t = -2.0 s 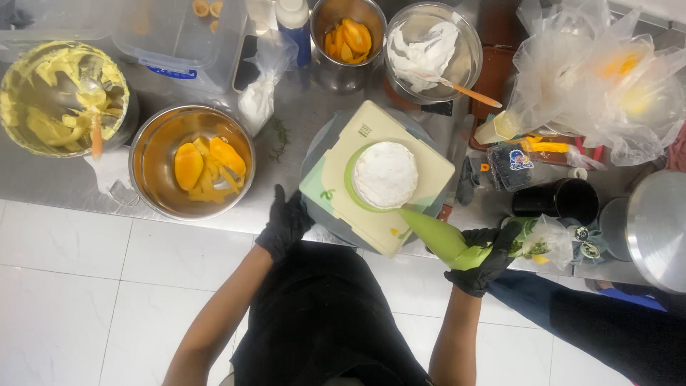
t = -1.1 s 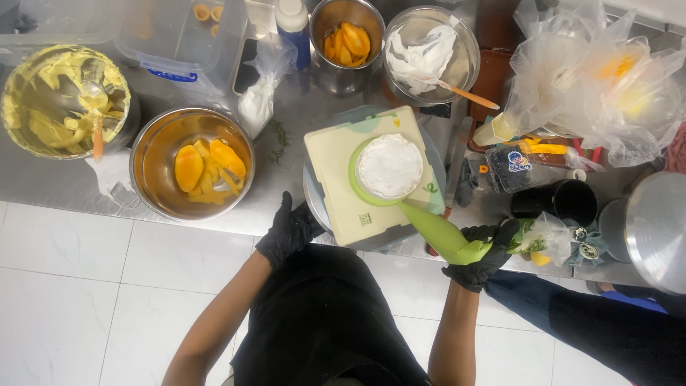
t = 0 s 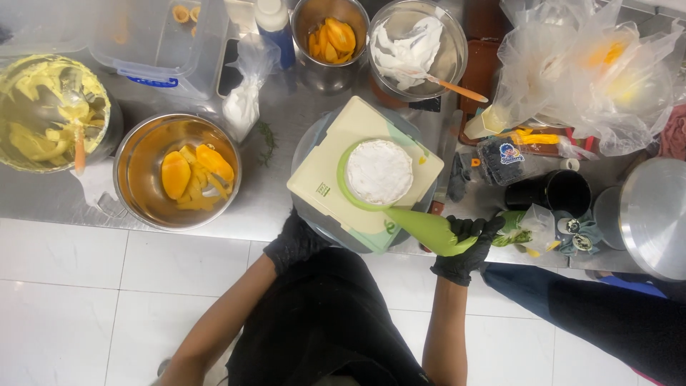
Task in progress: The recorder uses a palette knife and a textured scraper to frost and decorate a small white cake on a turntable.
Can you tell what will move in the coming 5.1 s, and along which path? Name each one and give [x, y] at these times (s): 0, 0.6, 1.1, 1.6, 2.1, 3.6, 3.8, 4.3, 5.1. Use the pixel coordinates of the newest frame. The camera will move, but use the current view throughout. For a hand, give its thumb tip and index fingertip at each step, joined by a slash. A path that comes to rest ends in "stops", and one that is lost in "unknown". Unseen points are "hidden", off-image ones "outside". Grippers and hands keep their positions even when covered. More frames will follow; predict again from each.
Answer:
green piping bag: [436, 233] [433, 234] [431, 229] [435, 231] [443, 236] [191, 169] [196, 170] [188, 160] [188, 160]
white piping bag: [244, 96] [244, 96] [244, 96] [244, 96] [244, 96] [244, 96] [244, 96] [254, 85] [298, 51]
turntable with white cake on square board: [369, 175] [364, 179] [358, 177] [362, 175] [362, 175] [350, 180] stops
left hand: [333, 223]/[329, 199] [274, 190]/[316, 197] [268, 187]/[309, 190] [260, 180]/[306, 183] [282, 194]/[313, 195] [270, 237]/[279, 238] [263, 238]/[275, 234] [265, 236]/[276, 233] [287, 236]/[301, 228]
right hand: [503, 224]/[478, 236] [499, 221]/[472, 235] [496, 216]/[486, 213] [499, 221]/[489, 217] [522, 225]/[494, 237] [177, 139]/[192, 130] [180, 147]/[189, 129] [233, 97]/[244, 104] outside

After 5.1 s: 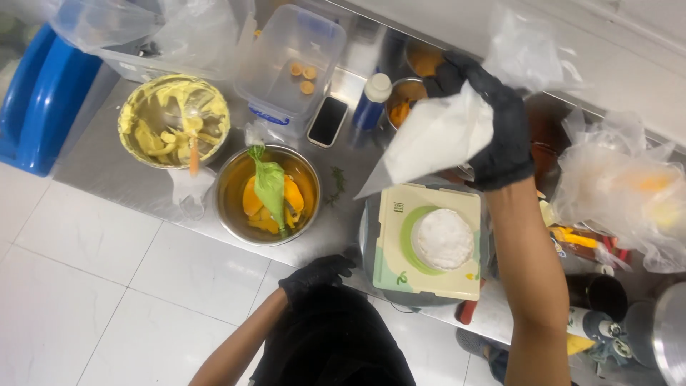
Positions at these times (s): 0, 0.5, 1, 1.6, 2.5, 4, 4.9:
white piping bag: [450, 129] outside [529, 324] [489, 306] [512, 309] [505, 305] [512, 304]
turntable with white cake on square board: [431, 241] [442, 238] [439, 239] [437, 235] stops
left hand: [341, 271]/[353, 267] [354, 231]/[374, 241] [353, 248]/[378, 255] [346, 245]/[375, 252] [329, 219]/[364, 225] [345, 225]/[375, 242] [363, 254]/[383, 254]
right hand: [474, 83]/[448, 65] [643, 380]/[613, 334] [568, 321]/[549, 301] [521, 300]/[502, 286] [555, 308]/[538, 310] [541, 305]/[543, 293] [544, 306]/[540, 288]

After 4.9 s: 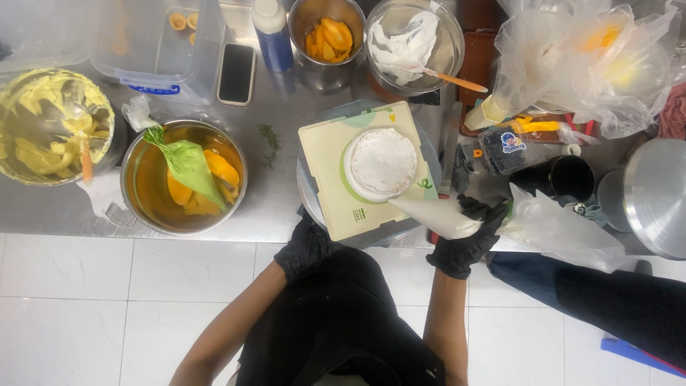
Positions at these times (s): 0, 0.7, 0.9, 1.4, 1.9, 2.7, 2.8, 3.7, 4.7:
white piping bag: [466, 222] [473, 225] [473, 224] [472, 212] [476, 204] [479, 198] [478, 198] [448, 180] [452, 188]
left hand: [316, 213]/[338, 207] [292, 200]/[328, 210] [264, 186]/[307, 186] [258, 183]/[303, 181] [252, 181]/[296, 175] [272, 188]/[311, 193] [258, 184]/[300, 180] [293, 203]/[327, 204] [269, 189]/[307, 188]
right hand: [499, 214]/[494, 196] [515, 214]/[503, 207] [514, 211]/[505, 203] [511, 195]/[511, 173] [514, 188]/[517, 170] [511, 178]/[504, 174] [511, 178]/[505, 175] [453, 168]/[445, 157] [451, 167]/[436, 173]

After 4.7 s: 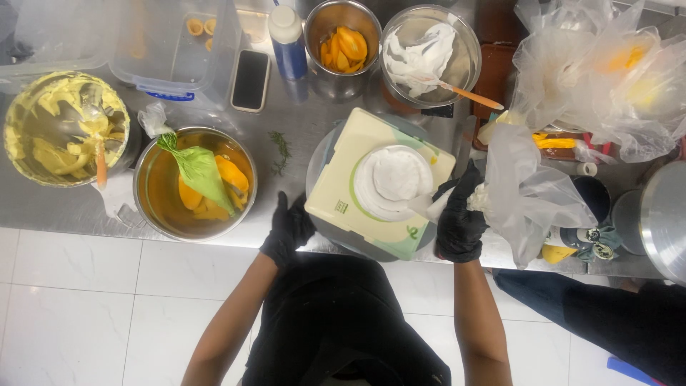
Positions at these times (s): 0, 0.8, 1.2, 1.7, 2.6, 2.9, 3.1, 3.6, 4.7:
white piping bag: [466, 197] [490, 171] [483, 172] [476, 195] [485, 179] [489, 162] [501, 162] [452, 147] [421, 52]
left hand: [279, 191]/[318, 190] [299, 203]/[330, 210] [289, 200]/[324, 202] [268, 190]/[309, 185] [299, 204]/[331, 210] [280, 197]/[319, 195] [287, 201]/[323, 205] [293, 208]/[324, 209] [293, 204]/[330, 207]
right hand: [466, 176]/[450, 181] [509, 151]/[504, 152] [495, 156]/[484, 134] [479, 172]/[452, 181] [494, 154]/[467, 165] [510, 145]/[499, 139] [514, 158]/[515, 134] [433, 141]/[416, 153] [398, 64]/[413, 27]

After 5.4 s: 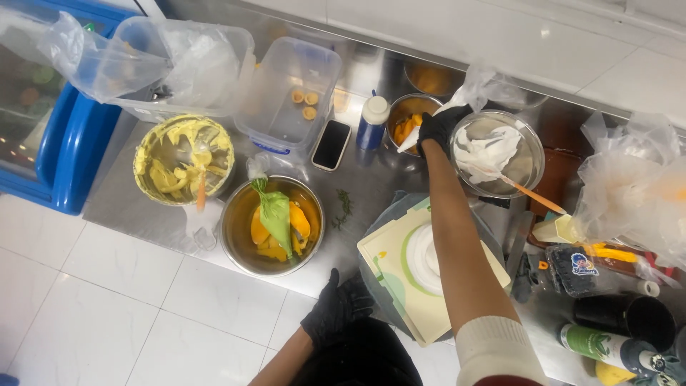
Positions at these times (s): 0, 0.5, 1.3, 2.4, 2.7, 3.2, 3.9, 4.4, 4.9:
white piping bag: [442, 116] [435, 122] [434, 129] stops
turntable with white cake on square board: [423, 266] [423, 266] [429, 260] [437, 259] [435, 263] [436, 263] [437, 264] stops
palette knife with red-brown handle: hidden hidden [535, 325] [506, 318] [529, 327] [534, 318] [525, 295] [537, 314] [539, 319]
left hand: [335, 267]/[372, 280] [345, 266]/[377, 280] [334, 251]/[368, 256] [357, 257]/[386, 272] [343, 251]/[377, 261] [350, 256]/[381, 268] [345, 246]/[380, 258] [349, 254]/[383, 268] [358, 267]/[388, 279]
right hand: [424, 112]/[463, 102] [449, 122]/[445, 129] [522, 349]/[519, 324] [505, 337]/[506, 321] [524, 348]/[519, 321] [530, 333]/[522, 304] [521, 305]/[517, 280] [533, 323]/[527, 296] [532, 334]/[529, 308]

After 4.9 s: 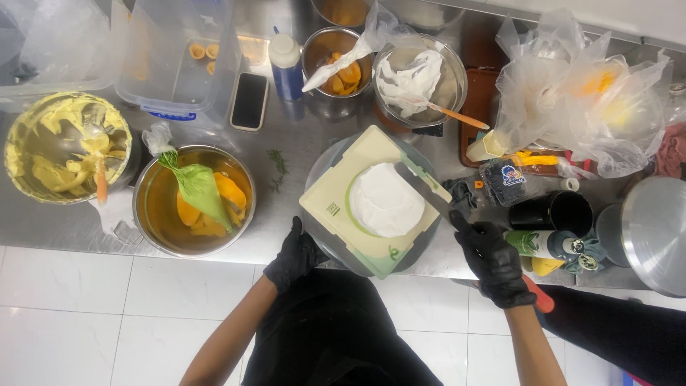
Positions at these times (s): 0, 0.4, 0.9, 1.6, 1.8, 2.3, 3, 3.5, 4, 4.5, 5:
palette knife with red-brown handle: [461, 225] [451, 244] [446, 253] [481, 177] [455, 135] [478, 171] [468, 189] [465, 222] [416, 194] [411, 200] [418, 198]
left hand: [296, 216]/[329, 222] [275, 207]/[311, 208] [267, 201]/[307, 201] [286, 212]/[322, 215] [286, 211]/[323, 213] [284, 214]/[321, 213] [294, 221]/[324, 220] [307, 225]/[337, 228] [316, 228]/[345, 229] [317, 226]/[347, 224] [309, 212]/[341, 215]
right hand: [456, 240]/[449, 216] [452, 258]/[442, 238] [446, 265]/[433, 241] [477, 197]/[479, 174] [447, 144]/[448, 127] [478, 188]/[473, 168] [471, 183]/[465, 180] [460, 243]/[440, 211] [376, 219]/[384, 213] [376, 217]/[380, 205] [383, 222]/[388, 211]

